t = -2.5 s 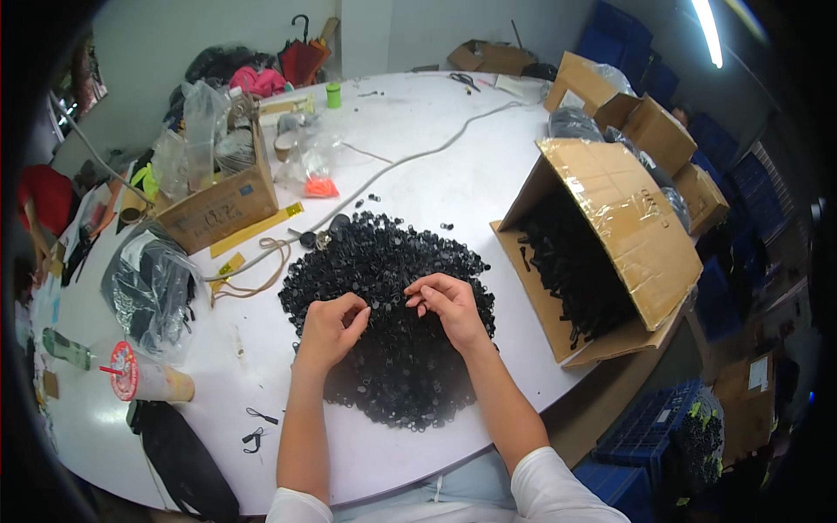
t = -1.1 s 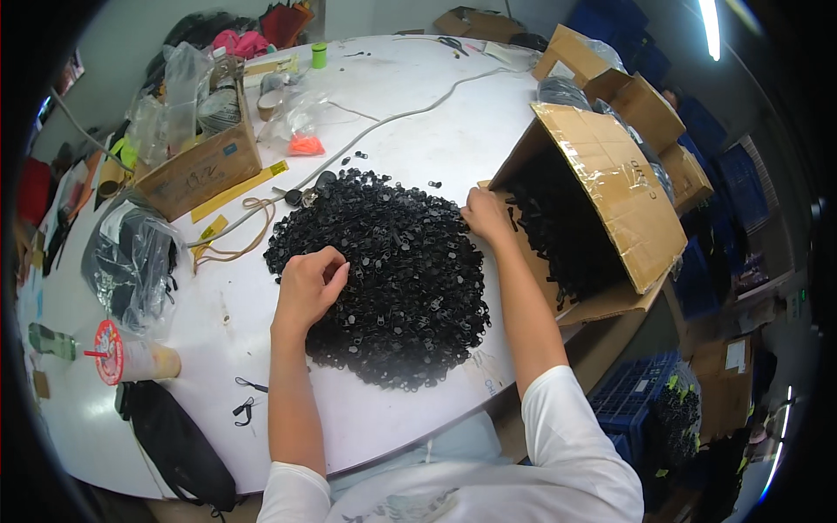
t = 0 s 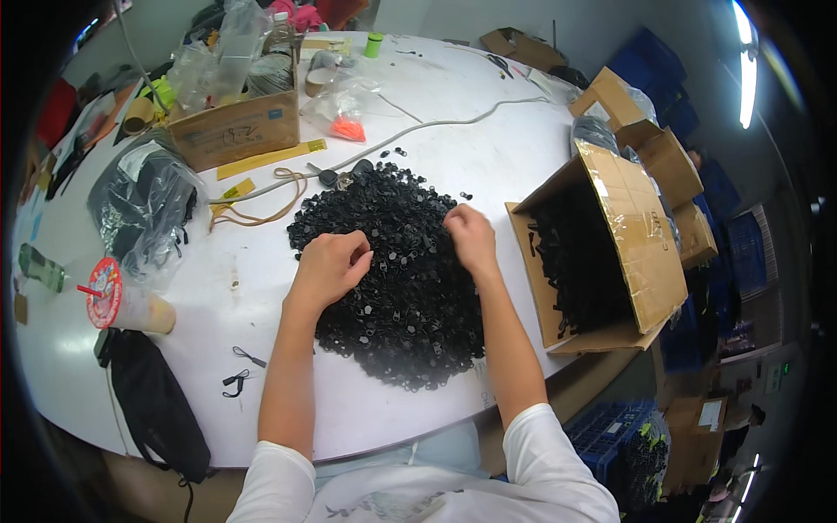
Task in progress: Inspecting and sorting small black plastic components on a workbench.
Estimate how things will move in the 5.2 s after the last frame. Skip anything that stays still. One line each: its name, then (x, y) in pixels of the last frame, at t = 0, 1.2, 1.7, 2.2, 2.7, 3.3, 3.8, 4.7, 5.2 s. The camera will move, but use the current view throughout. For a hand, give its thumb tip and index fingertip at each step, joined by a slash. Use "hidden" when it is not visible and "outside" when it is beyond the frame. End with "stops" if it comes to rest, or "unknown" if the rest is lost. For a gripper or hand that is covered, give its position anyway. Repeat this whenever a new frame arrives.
black zipper pull cord: hidden (408, 269) (411, 279) (414, 287) (400, 280) (383, 270) (389, 273) (400, 278) hidden
left hand: (367, 254)/(360, 253) (396, 265)/(385, 265) (416, 268)/(406, 268) (408, 257)/(396, 267) (414, 266)/(417, 267) (373, 268)/(380, 262) (385, 262)/(392, 254) (386, 261)/(386, 257) (409, 276)/(409, 269)
right hand: (452, 221)/(453, 224) (414, 271)/(416, 269) (415, 275)/(415, 269) (404, 288)/(413, 284) (401, 288)/(407, 282) (382, 278)/(391, 282) (390, 275)/(397, 276) (397, 280)/(406, 279) (399, 285)/(409, 288)

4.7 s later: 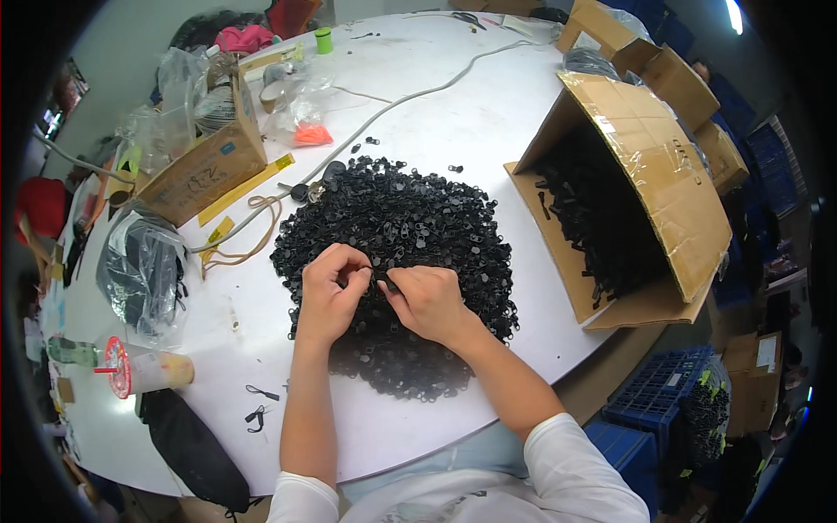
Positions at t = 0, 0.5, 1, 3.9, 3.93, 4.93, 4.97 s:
left hand: (366, 270)/(364, 265) (390, 282)/(386, 276) (363, 281)/(354, 284) (247, 251)/(260, 226) (247, 251)/(260, 226) (383, 286)/(378, 281) (383, 285)/(378, 280)
right hand: (385, 286)/(395, 283) (385, 293)/(398, 293) (379, 297)/(400, 298) (494, 216)/(480, 191) (493, 217)/(479, 193) (416, 255)/(423, 258) (414, 257)/(420, 260)

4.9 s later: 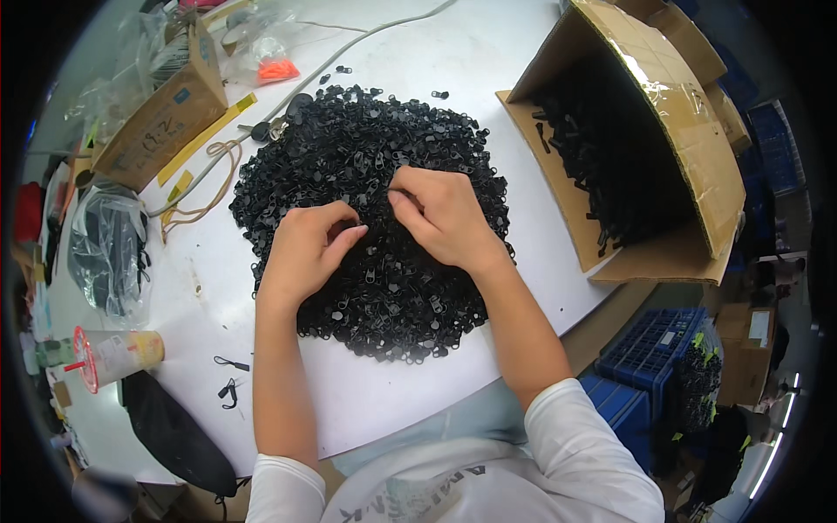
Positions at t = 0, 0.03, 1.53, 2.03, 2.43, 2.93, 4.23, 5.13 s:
black zipper pull cord: hidden hidden (351, 214) (345, 215) hidden hidden (373, 226) (390, 220)
left hand: (358, 231)/(351, 225) (357, 229)/(351, 224) (332, 225)/(329, 212) (326, 208)/(319, 207) (341, 210)/(331, 216) (354, 216)/(343, 225) (354, 214)/(364, 200) (383, 217)/(379, 212)
right hand: (394, 190)/(403, 194) (392, 192)/(400, 196) (364, 219)/(366, 212) (358, 229)/(358, 219) (360, 225)/(366, 223) (361, 230)/(375, 232) (362, 228)/(372, 221) (369, 220)/(385, 223)

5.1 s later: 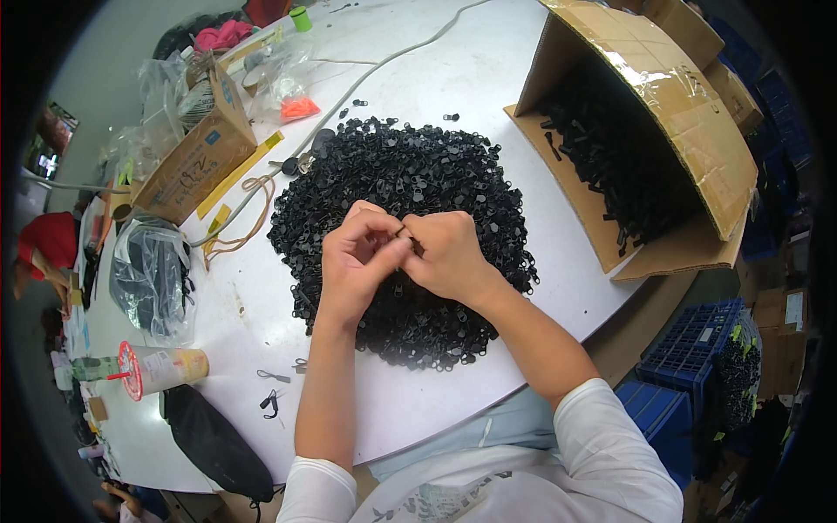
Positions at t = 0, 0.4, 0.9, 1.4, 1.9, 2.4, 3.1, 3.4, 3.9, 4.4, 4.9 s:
black zipper pull cord: (411, 239) (396, 242) (356, 256) (354, 258) hidden hidden hidden hidden hidden hidden hidden
left hand: (402, 236)/(398, 232) (376, 223)/(374, 225) (337, 238)/(323, 254) (294, 212)/(305, 231) (182, 248)/(201, 242) (202, 221)/(211, 217) (324, 200)/(310, 207) (418, 261)/(395, 245) (386, 250)/(380, 249) (371, 247)/(364, 244) (363, 245)/(358, 242)
right hand: (393, 240)/(407, 242) (387, 248)/(399, 249) (370, 267)/(386, 265) (377, 262)/(394, 278) (454, 209)/(486, 243) (484, 203)/(482, 190) (371, 234)/(359, 229) (478, 142)/(467, 133) (414, 192)/(417, 198) (392, 223)/(407, 225) (383, 231)/(402, 232)

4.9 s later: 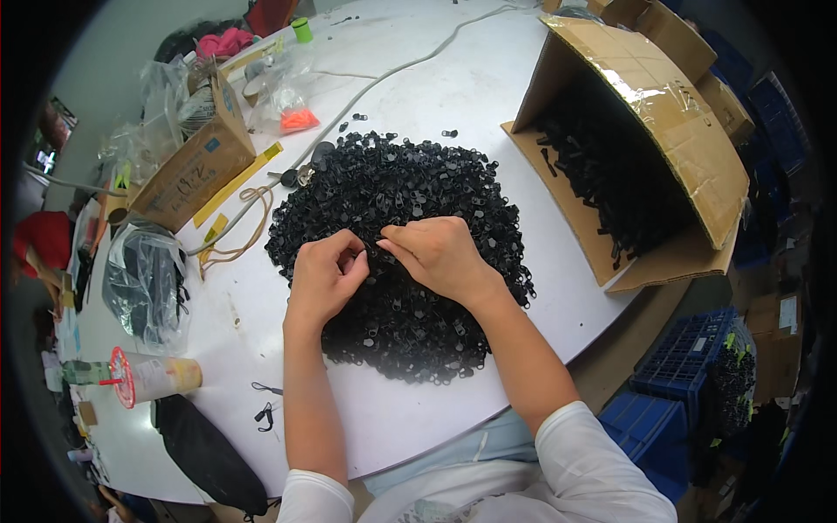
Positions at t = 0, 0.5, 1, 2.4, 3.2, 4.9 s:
black zipper pull cord: hidden (368, 247) (375, 241) (382, 245) (385, 251) hidden
left hand: (362, 258)/(357, 255) (359, 248)/(349, 253) (368, 233)/(368, 249) (367, 250)/(371, 236) (374, 245)/(373, 240) (494, 459)/(429, 420)
right hand: (383, 245)/(401, 246) (377, 259)/(386, 254) (377, 253)/(393, 255) (380, 252)/(398, 254) (379, 255)/(396, 257) (332, 339)/(336, 317)

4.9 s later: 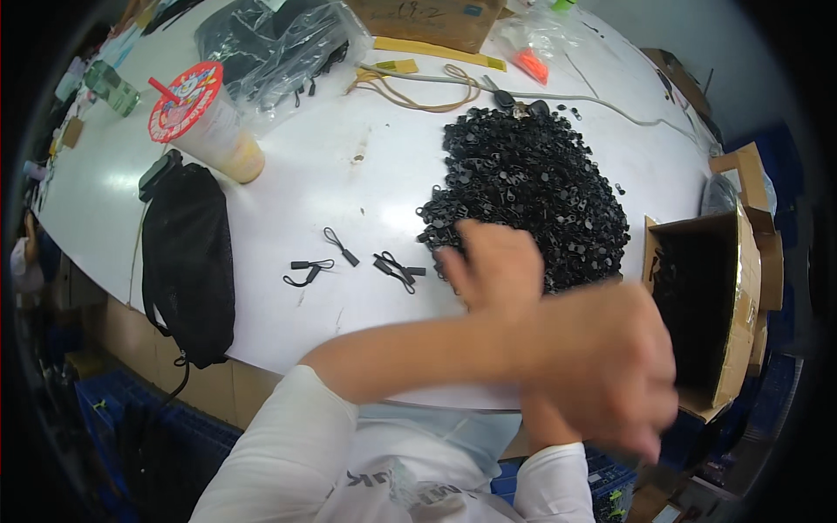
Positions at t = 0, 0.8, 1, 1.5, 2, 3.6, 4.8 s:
small bunch of black zipper pull cords: (398, 271) (508, 237) (612, 229) (606, 239) (601, 249) (577, 254) (561, 255)
left hand: (629, 431)/(612, 385) (630, 512)/(628, 455) (634, 478)/(632, 424) (539, 259)/(539, 234) (527, 238)/(525, 229) (548, 248)/(552, 243) (554, 224)/(535, 235)
right hand: (451, 253)/(471, 239) (510, 237)/(515, 232) (633, 226)/(626, 222) (609, 238)/(602, 238) (588, 252)/(585, 251) (556, 252)/(553, 252) (544, 250)/(556, 245)

